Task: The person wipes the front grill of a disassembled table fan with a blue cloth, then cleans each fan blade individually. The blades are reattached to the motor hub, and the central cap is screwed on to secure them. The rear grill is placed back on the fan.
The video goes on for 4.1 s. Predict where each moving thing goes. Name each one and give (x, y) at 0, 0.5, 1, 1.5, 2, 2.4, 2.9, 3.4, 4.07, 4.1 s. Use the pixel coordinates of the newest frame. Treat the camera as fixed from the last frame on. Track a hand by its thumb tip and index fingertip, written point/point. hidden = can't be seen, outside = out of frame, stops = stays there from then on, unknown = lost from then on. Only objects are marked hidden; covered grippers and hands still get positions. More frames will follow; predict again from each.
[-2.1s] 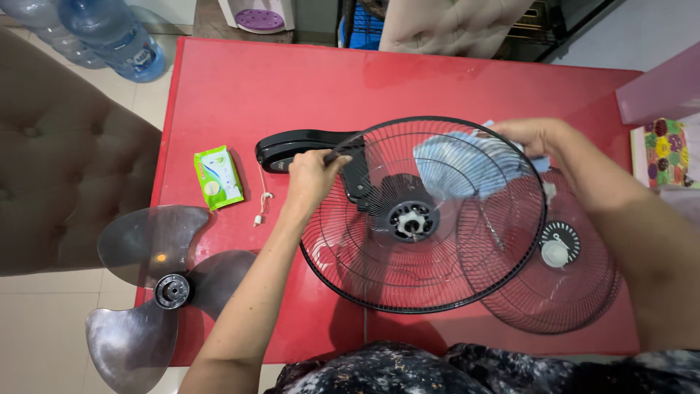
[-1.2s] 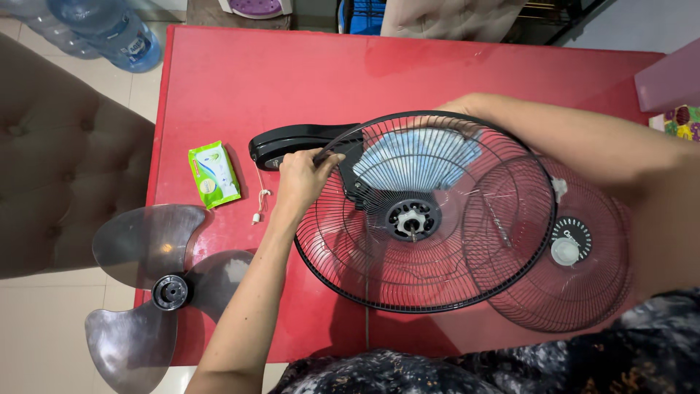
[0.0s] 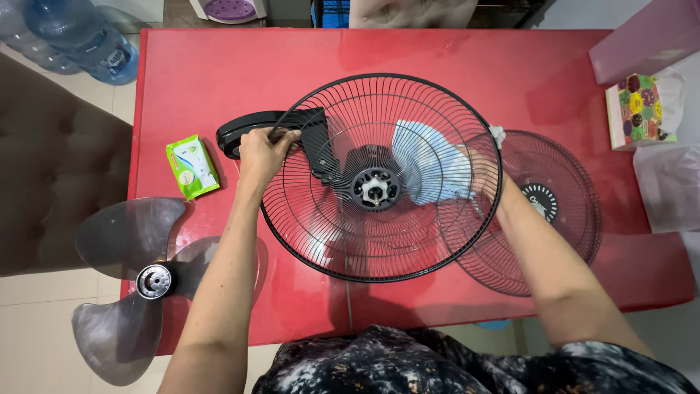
light blue cloth: (433, 164) (493, 157) (470, 185) (351, 235) (292, 208) (338, 260) (396, 247) (340, 265) (284, 289) (284, 288)
black fan body with attached wire grill: (375, 188) (375, 190) (369, 189) (361, 185) (353, 187) (349, 191) (354, 213) stops
left hand: (295, 132)/(292, 137) (293, 129)/(289, 134) (290, 127)/(285, 130) (287, 120)/(282, 124) (283, 126)/(278, 127) (280, 128)/(272, 126) (287, 147)/(242, 113) (329, 240)/(305, 213) (246, 271)/(229, 252) (243, 270)/(225, 252)
right hand: (474, 148)/(462, 151) (518, 157)/(501, 150) (452, 216)/(468, 199) (347, 251)/(354, 227) (300, 230)/(280, 203) (349, 263)/(341, 250) (412, 248)/(405, 231) (341, 259)/(338, 247) (285, 284)/(284, 261) (283, 282)/(282, 259)

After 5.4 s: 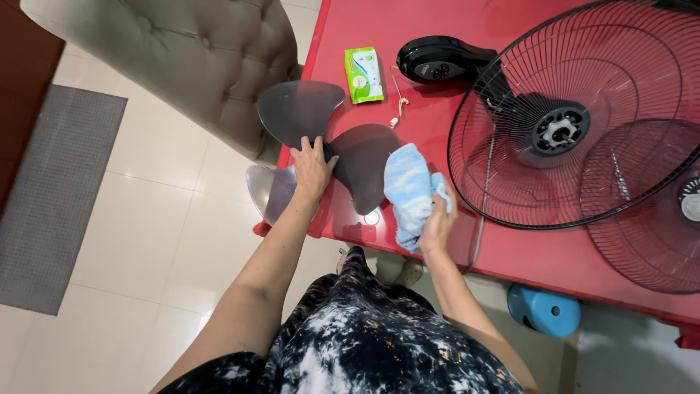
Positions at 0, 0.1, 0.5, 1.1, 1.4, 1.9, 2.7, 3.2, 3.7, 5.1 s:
light blue cloth: (412, 194) (420, 185) (394, 151) (419, 168) (399, 141) (436, 141) (382, 188) (424, 182) stops
translucent gray three-blade fan propeller: (319, 155) (318, 146) (328, 134) (316, 120) (369, 143) (352, 153) (327, 136) (404, 132) (463, 155) (521, 179)
left hand: (336, 160)/(321, 136) (334, 152)/(317, 130) (348, 138)/(325, 122) (334, 122)/(313, 97) (369, 141)/(367, 124) (330, 148)/(348, 138) (332, 138)/(309, 111) (413, 150)/(402, 101) (453, 177)/(484, 130) (475, 179)/(486, 148)
right hand: (437, 194)/(441, 178) (446, 195)/(452, 175) (398, 160)/(420, 152) (435, 168)/(421, 161) (397, 156)/(397, 142) (434, 161)/(436, 136) (403, 164)/(408, 154) (511, 171)/(533, 158) (471, 194)/(500, 171) (509, 199)/(492, 182)

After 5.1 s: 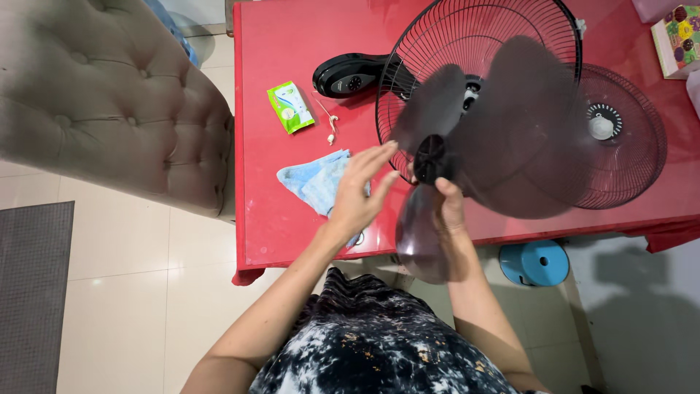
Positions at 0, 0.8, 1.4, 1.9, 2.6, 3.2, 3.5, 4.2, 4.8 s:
light blue cloth: (317, 184) (317, 184) (317, 184) (317, 184) (297, 182) (324, 199) (320, 200) (313, 198) (310, 204)
translucent gray three-blade fan propeller: (433, 160) (492, 164) (483, 165) (480, 155) (410, 162) (345, 167) (342, 174) (342, 164) (337, 171)
left hand: (391, 173)/(390, 142) (476, 184)/(472, 163) (481, 178)/(472, 158) (431, 163)/(426, 147) (302, 187)/(295, 184) (313, 182)/(330, 175) (322, 176)/(326, 169) (319, 169)/(322, 165) (317, 169)/(318, 170)
right hand: (434, 180)/(418, 168) (489, 181)/(459, 166) (491, 173)/(458, 158) (487, 171)/(451, 155) (432, 177)/(392, 168) (345, 195)/(352, 150) (334, 197)/(339, 160) (332, 185)/(342, 153) (327, 192)/(344, 148)

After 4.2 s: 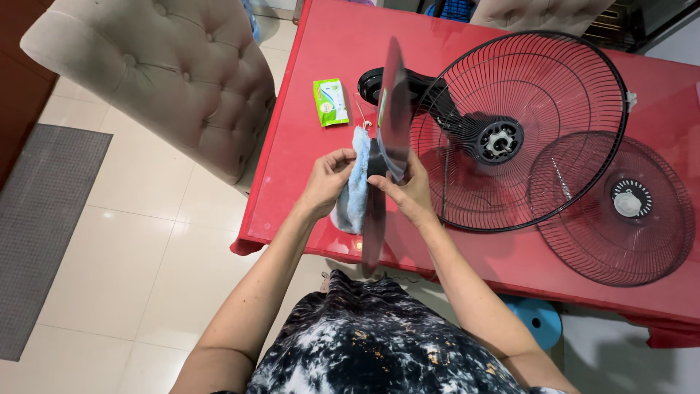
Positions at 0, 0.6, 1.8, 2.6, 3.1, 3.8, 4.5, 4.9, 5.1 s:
light blue cloth: (354, 184) (350, 189) (369, 194) (338, 174) (335, 168) (343, 147) (333, 165) (338, 173) (344, 160)
translucent gray three-blade fan propeller: (384, 162) (378, 167) (401, 168) (379, 152) (384, 138) (355, 164) (387, 127) (381, 144) (386, 143)
left hand: (359, 161)/(363, 159) (358, 160)/(356, 163) (375, 165)/(372, 161) (330, 161)/(346, 158) (330, 157)/(345, 154) (334, 160)/(350, 156) (325, 159)/(340, 154) (320, 143)/(341, 145) (335, 150)/(343, 141)
right hand: (371, 178)/(386, 152) (364, 184)/(389, 147) (406, 169)/(390, 164) (360, 170)/(389, 136) (362, 160)/(386, 126) (342, 179)/(360, 141) (363, 156)/(389, 119) (377, 142)/(368, 137) (401, 140)/(379, 137)

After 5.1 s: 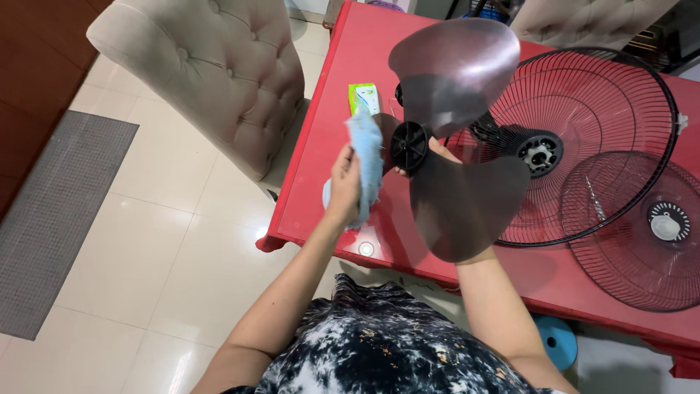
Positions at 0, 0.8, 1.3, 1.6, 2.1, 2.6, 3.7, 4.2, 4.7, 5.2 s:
light blue cloth: (365, 162) (367, 161) (324, 133) (329, 134) (383, 164) (365, 201) (380, 203) stops
translucent gray three-blade fan propeller: (410, 147) (412, 157) (476, 143) (488, 148) (405, 156) (390, 166) (603, 212) (578, 209) (560, 195) (544, 197)
left hand: (357, 152)/(366, 144) (369, 138)/(368, 133) (299, 116)/(312, 111) (312, 128)/(320, 123) (384, 150)/(389, 142) (348, 144)/(355, 136) (439, 165)/(416, 127) (461, 136)/(446, 90) (504, 169)/(524, 142) (495, 129)/(517, 109)
right hand: (425, 144)/(403, 141) (432, 158)/(415, 149) (473, 149)/(469, 124) (478, 150)/(484, 121) (392, 171)/(407, 138) (388, 194)/(400, 140) (580, 219)/(618, 211) (551, 214)/(593, 200) (533, 202)/(570, 190) (524, 210)/(570, 193)

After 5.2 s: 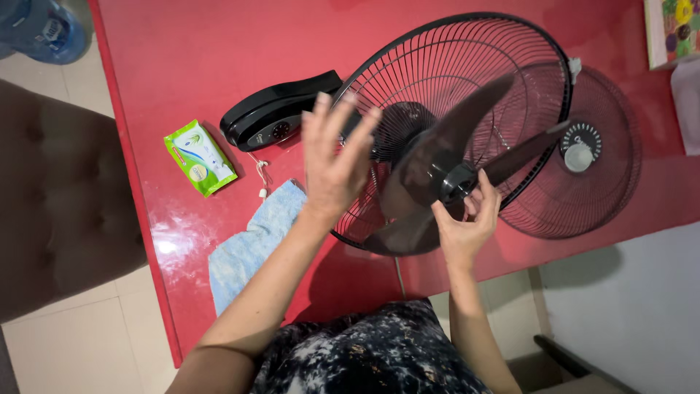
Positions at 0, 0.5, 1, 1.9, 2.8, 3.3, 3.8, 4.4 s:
translucent gray three-blade fan propeller: (454, 183) (450, 181) (434, 181) (448, 194) (448, 200) (436, 179) (438, 160) (450, 152)
black fan body with attached wire grill: (413, 142) (413, 142) (413, 142) (412, 130) (408, 135) (411, 125) (428, 126) (443, 132)
left hand: (364, 139)/(376, 115) (373, 74)/(336, 2) (416, 132)/(448, 48) (378, 86)/(425, 47) (384, 80)/(417, 51) (422, 98)/(418, 40) (420, 89)/(415, 18) (434, 90)/(420, 3)
right hand: (437, 203)/(480, 173) (430, 197)/(465, 172) (419, 196)/(447, 176) (441, 197)/(478, 192) (423, 209)/(473, 193) (419, 198)/(461, 169) (415, 175)/(457, 150) (420, 155)/(468, 150)

